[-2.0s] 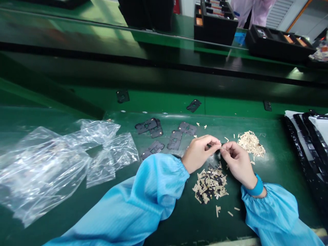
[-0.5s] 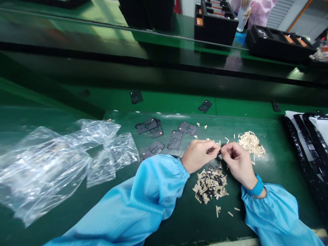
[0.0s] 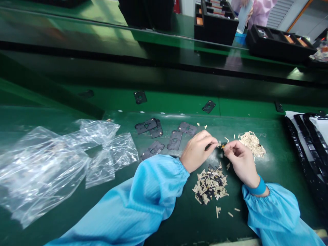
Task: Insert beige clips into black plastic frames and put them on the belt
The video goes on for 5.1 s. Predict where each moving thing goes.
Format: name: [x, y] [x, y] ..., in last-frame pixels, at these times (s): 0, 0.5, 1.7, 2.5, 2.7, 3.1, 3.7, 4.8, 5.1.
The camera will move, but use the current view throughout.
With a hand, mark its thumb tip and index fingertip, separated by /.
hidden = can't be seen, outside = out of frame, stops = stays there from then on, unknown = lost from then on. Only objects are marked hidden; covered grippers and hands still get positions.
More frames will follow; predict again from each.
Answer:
black plastic frame: [140, 97] [140, 97] [140, 97] [140, 97] [140, 97] [140, 97] [173, 97] [217, 144] [212, 145]
small beige and black clip: [221, 146] [221, 148] [220, 147] [228, 144] [220, 160] [219, 161] [224, 152] [220, 154] [220, 156]
left hand: [213, 141]/[217, 145] [220, 147]/[220, 151] [219, 147]/[217, 149] [221, 158]/[217, 152] [221, 164]/[216, 156] [222, 167]/[216, 156] [182, 103]/[171, 101] [217, 141]/[205, 146] [216, 142]/[205, 148]
right hand: [224, 148]/[225, 151] [222, 151]/[223, 154] [223, 152]/[220, 150] [231, 145]/[229, 146] [220, 159]/[221, 165] [220, 167]/[223, 169] [225, 151]/[227, 157] [220, 155]/[223, 158] [220, 156]/[222, 158]

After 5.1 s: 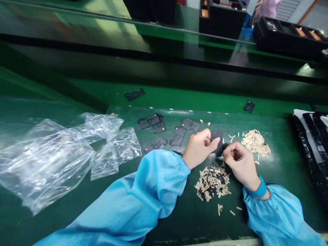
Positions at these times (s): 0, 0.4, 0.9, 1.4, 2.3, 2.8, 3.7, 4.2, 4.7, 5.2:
left hand: [219, 139]/[207, 145] [220, 140]/[208, 146] [220, 139]/[208, 145] [220, 139]/[208, 146] [220, 139]/[210, 145] [220, 137]/[210, 144] [225, 140]/[213, 138] [226, 143]/[217, 134] [222, 138]/[213, 134] [222, 139]/[213, 135]
right hand: [223, 154]/[225, 156] [221, 153]/[225, 156] [223, 150]/[225, 154] [224, 151]/[225, 154] [221, 151]/[225, 155] [224, 149]/[227, 153] [228, 148]/[229, 153] [234, 141]/[232, 148] [233, 145]/[232, 142] [233, 146]/[231, 150]

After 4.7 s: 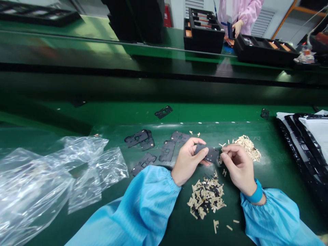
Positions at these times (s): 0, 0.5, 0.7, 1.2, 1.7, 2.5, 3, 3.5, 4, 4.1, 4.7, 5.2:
black plastic frame: [208, 154] [209, 155] [209, 154] [208, 152] [208, 152] [211, 158] [215, 167] [226, 104] stops
small beige and black clip: hidden hidden hidden hidden hidden hidden hidden [216, 172] [218, 165] [217, 163] [215, 156] [216, 156]
left hand: [212, 149]/[203, 145] [212, 149]/[204, 145] [211, 149]/[204, 145] [211, 147]/[203, 145] [211, 148]/[203, 147] [215, 155]/[209, 152] [214, 152]/[212, 147] [202, 139]/[205, 140] [216, 167]/[218, 165] [215, 163]/[217, 163] [214, 155]/[215, 156] [212, 157]/[216, 158]
right hand: [223, 154]/[222, 151] [223, 155]/[222, 159] [224, 156]/[222, 160] [217, 163]/[218, 152] [219, 162]/[220, 150] [222, 153]/[221, 157] [218, 160]/[225, 164] [217, 172]/[218, 172] [217, 164]/[221, 167] [217, 160]/[221, 164] [215, 158]/[217, 162] [216, 157]/[217, 161]

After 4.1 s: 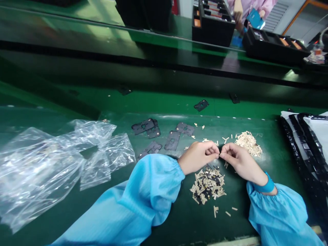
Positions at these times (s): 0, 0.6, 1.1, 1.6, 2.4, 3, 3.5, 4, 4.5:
black plastic frame: [125, 91] [125, 91] [125, 91] [125, 91] [125, 91] [125, 91] [125, 91] [125, 91] [153, 107]
small beige and black clip: [219, 155] [218, 148] [218, 149] [217, 149] [219, 148] [218, 149] [223, 149] [217, 161] [222, 151]
left hand: [218, 155]/[219, 155] [216, 147]/[218, 149] [215, 149]/[219, 151] [212, 150]/[216, 153] [216, 148]/[216, 150] [216, 149]/[216, 152] [217, 162]/[214, 154] [217, 168]/[215, 157] [177, 101]/[174, 98]
right hand: [220, 153]/[223, 156] [218, 151]/[219, 155] [218, 150]/[219, 154] [218, 152]/[219, 156] [219, 151]/[220, 154] [220, 152]/[219, 155] [223, 147]/[224, 149] [219, 167]/[221, 170] [226, 149]/[224, 153]

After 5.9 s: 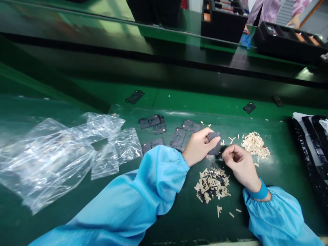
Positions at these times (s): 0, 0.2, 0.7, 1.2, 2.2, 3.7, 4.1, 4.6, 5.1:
black plastic frame: [214, 143] [214, 144] [214, 145] [214, 145] [215, 146] [216, 145] [219, 144] [220, 143] [222, 146]

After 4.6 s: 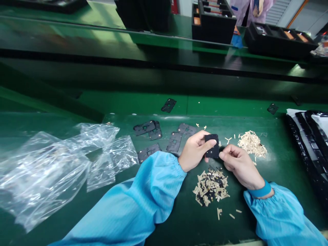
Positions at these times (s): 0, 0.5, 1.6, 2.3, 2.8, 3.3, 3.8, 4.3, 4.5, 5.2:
black plastic frame: [212, 146] [214, 149] [210, 147] [209, 148] [214, 145] [218, 151] [218, 149] [219, 151] [218, 150] [246, 100]
left hand: [219, 141]/[212, 142] [219, 143]/[214, 144] [213, 137]/[209, 139] [211, 136]/[208, 139] [217, 140]/[212, 140] [219, 147]/[216, 146] [216, 144]/[214, 145] [218, 146]/[216, 146] [219, 145]/[217, 146] [207, 131]/[212, 134]
right hand: [220, 152]/[225, 159] [221, 152]/[223, 159] [224, 151]/[224, 154] [219, 159]/[217, 160] [223, 155]/[224, 144] [228, 146]/[227, 149] [227, 148]/[226, 146] [227, 146]/[226, 150] [227, 146]/[225, 148] [213, 167]/[209, 167]

